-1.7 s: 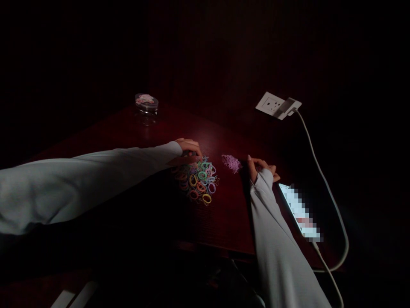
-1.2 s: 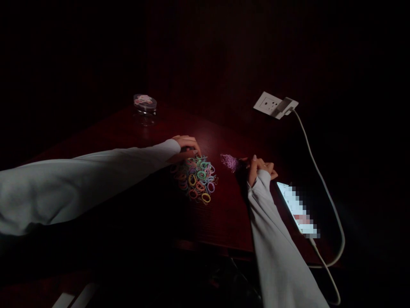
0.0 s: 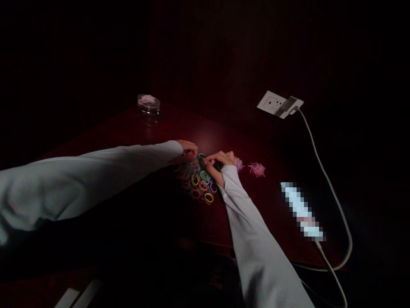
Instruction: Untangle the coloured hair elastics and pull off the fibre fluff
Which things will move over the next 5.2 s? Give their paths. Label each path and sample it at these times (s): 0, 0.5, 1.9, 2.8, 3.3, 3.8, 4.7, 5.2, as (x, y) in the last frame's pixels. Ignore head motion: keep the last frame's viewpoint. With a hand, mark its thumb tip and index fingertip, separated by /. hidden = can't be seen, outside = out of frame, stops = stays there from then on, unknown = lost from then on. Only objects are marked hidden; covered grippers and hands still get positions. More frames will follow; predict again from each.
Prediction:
left hand: (197, 157)/(191, 159) (196, 156)/(191, 160) (197, 158)/(188, 160) (197, 158)/(190, 161) (200, 158)/(194, 161) (201, 156)/(198, 160) (200, 173)/(197, 167) (200, 174)/(196, 167)
right hand: (203, 157)/(202, 163) (204, 158)/(202, 165) (199, 158)/(199, 158) (201, 157)/(200, 159) (237, 150)/(234, 153) (247, 153)/(243, 160) (211, 165)/(203, 171) (211, 165)/(205, 167)

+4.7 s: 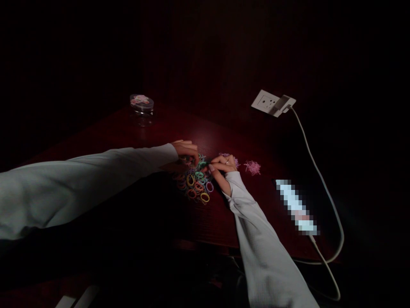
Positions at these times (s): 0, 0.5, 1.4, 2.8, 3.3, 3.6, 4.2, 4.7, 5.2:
left hand: (196, 173)/(193, 167) (196, 174)/(192, 167) (202, 167)/(199, 163) (197, 171)/(196, 166) (197, 172)/(201, 164) (197, 172)/(199, 165) (197, 171)/(196, 165) (199, 167)/(194, 162) (199, 172)/(196, 167)
right hand: (207, 165)/(200, 171) (207, 165)/(201, 166) (219, 156)/(216, 159) (201, 171)/(197, 170) (202, 172)/(198, 167) (201, 172)/(198, 167) (201, 167)/(200, 166) (203, 163)/(201, 163) (204, 162)/(202, 164)

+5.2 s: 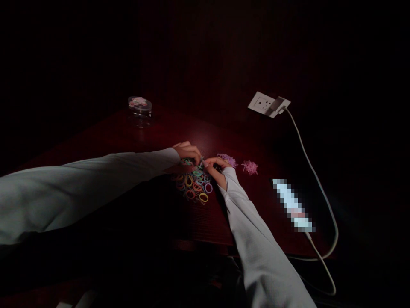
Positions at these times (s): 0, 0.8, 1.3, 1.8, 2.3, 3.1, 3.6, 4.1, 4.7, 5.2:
left hand: (198, 173)/(195, 168) (200, 172)/(196, 170) (200, 170)/(196, 172) (200, 173)/(196, 171) (198, 159)/(198, 163) (199, 165)/(188, 169) stops
right hand: (202, 163)/(200, 165) (201, 163)/(200, 165) (206, 158)/(204, 168) (201, 162)/(200, 165) (238, 153)/(237, 157) (235, 156)/(234, 155) (223, 164)/(224, 161) (226, 160)/(227, 159) (255, 160)/(256, 162) (218, 161)/(214, 159)

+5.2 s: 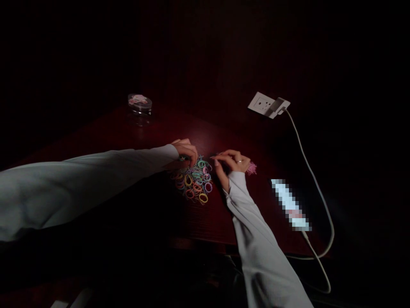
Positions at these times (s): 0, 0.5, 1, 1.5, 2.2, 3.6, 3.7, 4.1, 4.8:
left hand: (197, 165)/(189, 168) (197, 162)/(190, 164) (198, 169)/(195, 170) (197, 167)/(191, 170) (197, 168)/(195, 168) (196, 174)/(201, 163) (194, 178)/(204, 163) (199, 171)/(205, 162) (192, 147)/(182, 156)
right hand: (217, 160)/(213, 159) (202, 165)/(199, 168) (205, 163)/(201, 165) (201, 171)/(200, 169) (202, 166)/(201, 167) (252, 160)/(250, 164) (259, 164)/(256, 169) (261, 166)/(258, 171) (213, 154)/(208, 158)

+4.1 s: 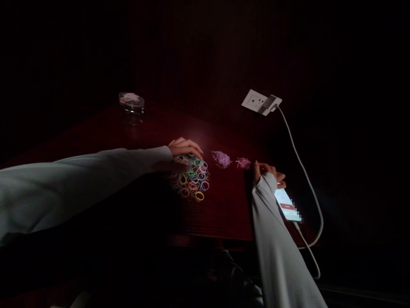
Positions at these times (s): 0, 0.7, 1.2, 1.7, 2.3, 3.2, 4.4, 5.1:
left hand: (194, 168)/(201, 160) (187, 145)/(177, 154) (183, 170)/(171, 167) unknown
right hand: (255, 162)/(252, 167) (208, 152)/(203, 156) (211, 154)/(206, 166) (210, 155)/(205, 168) (209, 155)/(205, 169) (206, 158)/(201, 164) (197, 167)/(197, 157) (196, 168)/(194, 163)

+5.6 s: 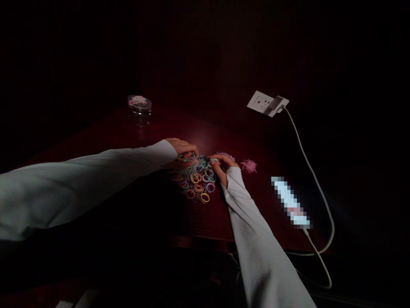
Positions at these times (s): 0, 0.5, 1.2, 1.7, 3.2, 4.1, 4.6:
left hand: (193, 162)/(195, 158) (192, 165)/(194, 162) (193, 148)/(191, 150) (195, 148)/(192, 153) (189, 146)/(194, 146) (192, 143)/(194, 148) (195, 152)/(188, 154)
right hand: (210, 160)/(207, 159) (210, 158)/(207, 157) (216, 155)/(213, 152) (212, 156)/(208, 154) (190, 164)/(186, 164) (191, 160)/(188, 160) (194, 156)/(191, 158)

